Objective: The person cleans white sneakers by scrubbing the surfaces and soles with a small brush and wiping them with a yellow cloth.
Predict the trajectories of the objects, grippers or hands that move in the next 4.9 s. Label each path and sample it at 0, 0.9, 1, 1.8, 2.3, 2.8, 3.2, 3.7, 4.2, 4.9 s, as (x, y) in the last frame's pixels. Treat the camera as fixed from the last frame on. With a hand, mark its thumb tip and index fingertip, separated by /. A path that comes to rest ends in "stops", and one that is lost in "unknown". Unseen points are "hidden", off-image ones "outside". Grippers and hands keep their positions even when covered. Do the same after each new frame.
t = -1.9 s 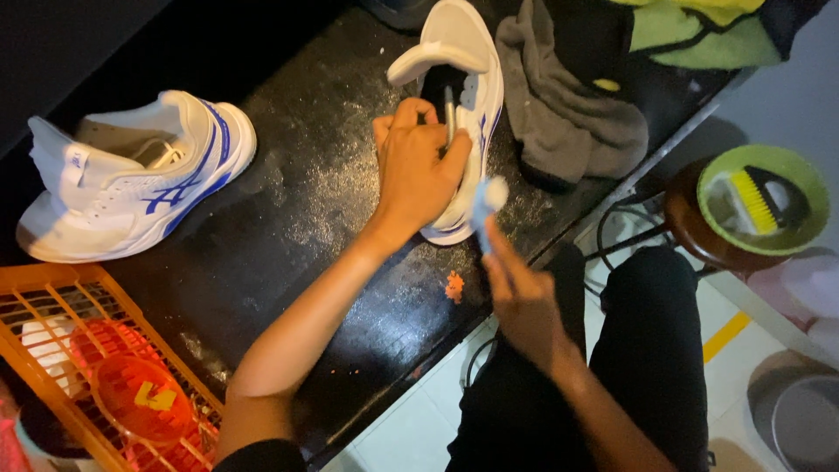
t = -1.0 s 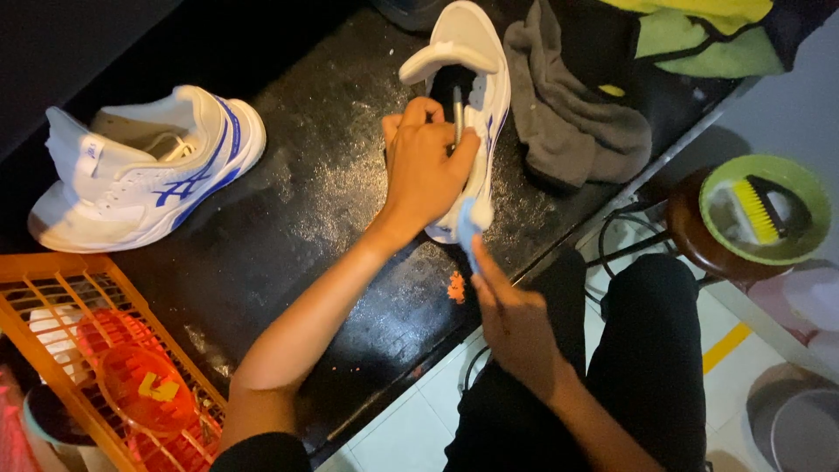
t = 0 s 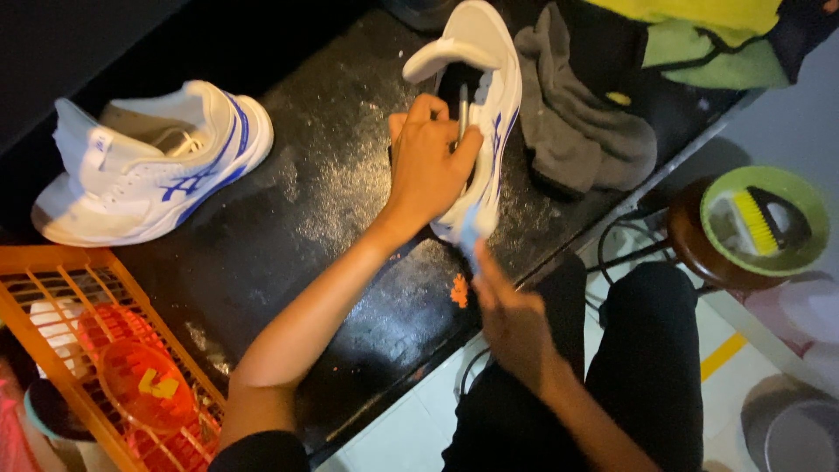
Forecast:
small blue scrubbing brush: (475, 249) (501, 224) (495, 240) (502, 223) (492, 257) (505, 226) (506, 219) (517, 193) (514, 195) (496, 248)
left hand: (476, 133)/(465, 160) (483, 133)/(460, 166) (492, 138)/(474, 164) (498, 138)/(475, 172) (499, 132)/(476, 170) (498, 133)/(479, 171) (498, 128)/(482, 168) (503, 133)/(489, 175) (497, 130)/(480, 172) (500, 135)/(478, 170)
right hand: (481, 286)/(479, 245) (503, 262)/(502, 214) (497, 282)/(498, 234) (499, 257)/(506, 206) (494, 294)/(499, 247) (507, 264)/(514, 220) (490, 284)/(497, 238) (512, 232)/(523, 180) (505, 260)/(512, 210) (493, 287)/(502, 238)

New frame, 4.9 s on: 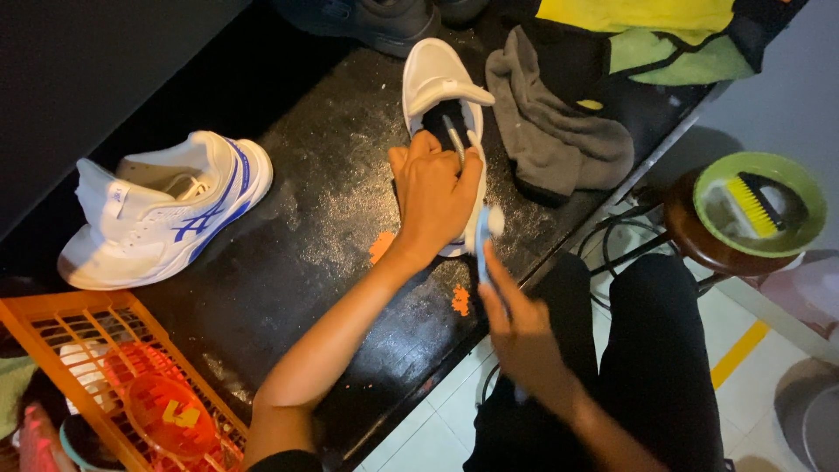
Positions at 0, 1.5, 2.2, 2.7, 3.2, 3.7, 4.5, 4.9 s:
white sneaker with blue stripes: (444, 138) (440, 138) (445, 139) (448, 142) (446, 143) (459, 151) stops
small blue scrubbing brush: (484, 256) (489, 210) (476, 256) (472, 267) (452, 284) (483, 282) (492, 271) (511, 256)
left hand: (474, 152)/(460, 185) (471, 150)/(459, 193) (463, 147)/(457, 183) (465, 150)/(456, 188) (462, 149)/(453, 190) (495, 168)/(465, 189) (466, 265)/(463, 241) (466, 266)/(474, 230)
right hand: (484, 293)/(489, 246) (494, 246)/(493, 200) (478, 297)/(480, 249) (472, 305)/(474, 258) (462, 328)/(461, 281) (493, 320)/(490, 273) (501, 315)/(499, 268) (525, 309)/(521, 254)

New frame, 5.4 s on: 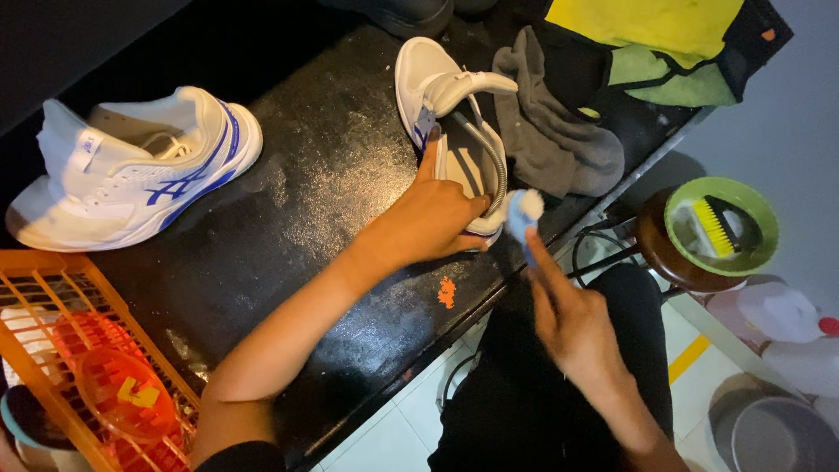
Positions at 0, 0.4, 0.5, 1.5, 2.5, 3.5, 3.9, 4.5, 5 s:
small blue scrubbing brush: (527, 236) (533, 234) (516, 244) (512, 237) (505, 245) (507, 240) (535, 222) (568, 237) (540, 247)
left hand: (480, 246)/(482, 206) (504, 239)/(486, 198) (483, 237)/(488, 194) (491, 224)/(494, 192) (482, 219)/(494, 196) (487, 220)/(498, 190) (499, 227)/(496, 189) (494, 243)/(494, 194) (465, 225)/(470, 199)
right hand: (536, 290)/(527, 241) (540, 293)/(541, 233) (530, 306)/(525, 246) (536, 302)/(513, 245) (522, 308)/(517, 251) (530, 298)/(514, 244) (550, 281)/(539, 223) (565, 280)/(565, 228) (533, 288)/(539, 244)

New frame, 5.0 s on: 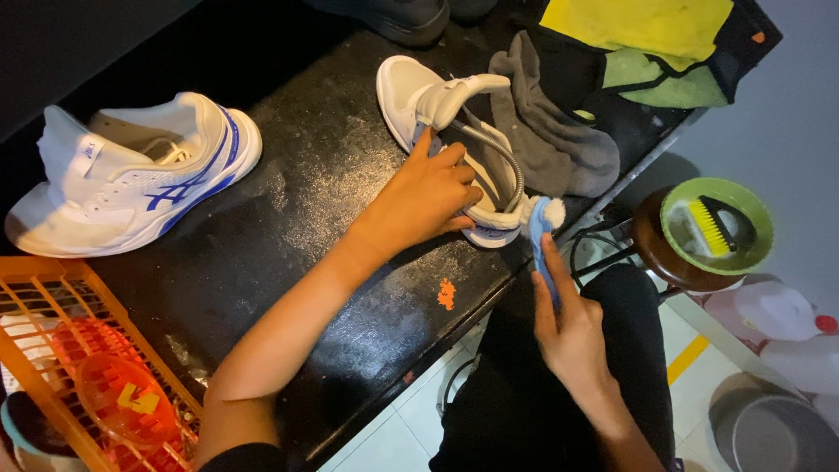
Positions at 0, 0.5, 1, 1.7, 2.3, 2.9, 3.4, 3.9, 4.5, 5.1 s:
white sneaker with blue stripes: (455, 144) (427, 168) (426, 176) (424, 175) (418, 168) (411, 177) (418, 185) (406, 177) (406, 185) (400, 189)
small blue scrubbing brush: (541, 245) (545, 222) (533, 213) (512, 224) (502, 228) (602, 241) (499, 224) (528, 175) (507, 187) (482, 218)
left hand: (466, 225)/(471, 199) (494, 225)/(482, 204) (477, 211)/(484, 204) (474, 206)/(486, 193) (462, 217)/(478, 209) (446, 204)/(466, 186) (455, 213)/(477, 195) (457, 198)/(478, 174) (456, 202)/(475, 185) (462, 208)/(480, 193)
right hand: (535, 287)/(540, 243) (546, 277)/(555, 227) (541, 276)/(545, 224) (528, 286)/(512, 235) (520, 275)/(507, 237) (593, 268)/(610, 228) (516, 287)/(511, 235) (543, 238)/(533, 186) (521, 240)/(509, 204) (503, 267)/(489, 230)

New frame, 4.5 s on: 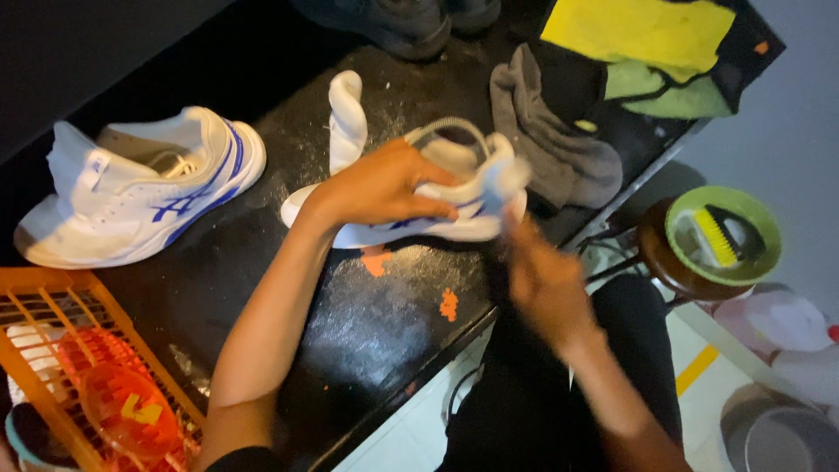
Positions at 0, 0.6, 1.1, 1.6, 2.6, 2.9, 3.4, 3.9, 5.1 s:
white sneaker with blue stripes: (404, 199) (398, 204) (394, 208) (402, 202) (414, 195) (432, 199) (447, 213) (447, 213) (429, 232)
small blue scrubbing brush: (506, 199) (482, 230) (556, 218) (662, 260) (708, 272) (789, 299) (711, 250) (700, 254) (744, 258)
left hand: (454, 216)/(473, 198) (460, 221)/(478, 206) (448, 233)/(469, 213) (421, 224)/(441, 204) (463, 228)/(489, 196) (480, 246)/(505, 201) (496, 288)/(540, 229) (421, 229)/(458, 156) (433, 221)/(431, 191)
right hand: (521, 252)/(508, 216) (503, 278)/(488, 242) (557, 240)/(566, 197) (647, 284)/(659, 251) (694, 290)/(700, 273) (778, 312)/(770, 295) (700, 273)/(706, 258) (701, 271)/(703, 257) (733, 285)/(736, 267)

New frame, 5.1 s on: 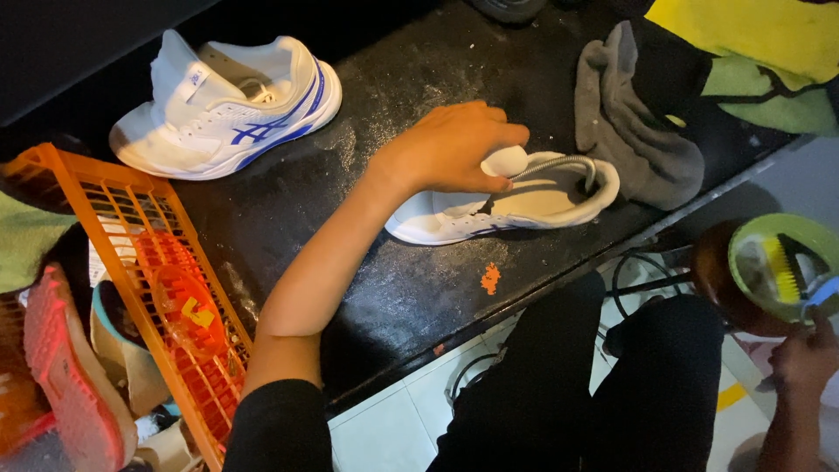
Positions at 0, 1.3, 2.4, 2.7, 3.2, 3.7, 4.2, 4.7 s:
white sneaker with blue stripes: (501, 197) (512, 194) (543, 202) stops
small blue scrubbing brush: (815, 299) (702, 276) (558, 281) (568, 253) (558, 272) (606, 232) (583, 250) (561, 260)
left hand: (506, 187)/(509, 157) (526, 174)/(561, 97) (561, 226)/(557, 207) (567, 199)/(544, 200) (569, 189)/(604, 128) (571, 187)/(565, 190) (572, 189)/(610, 144) (574, 187)/(611, 146)
right hand: (795, 324)/(802, 307) (700, 309)/(718, 265) (556, 311)/(558, 272) (601, 298)/(568, 252) (588, 312)/(555, 270) (622, 268)/(600, 227) (618, 278)/(586, 249) (598, 301)/(561, 261)

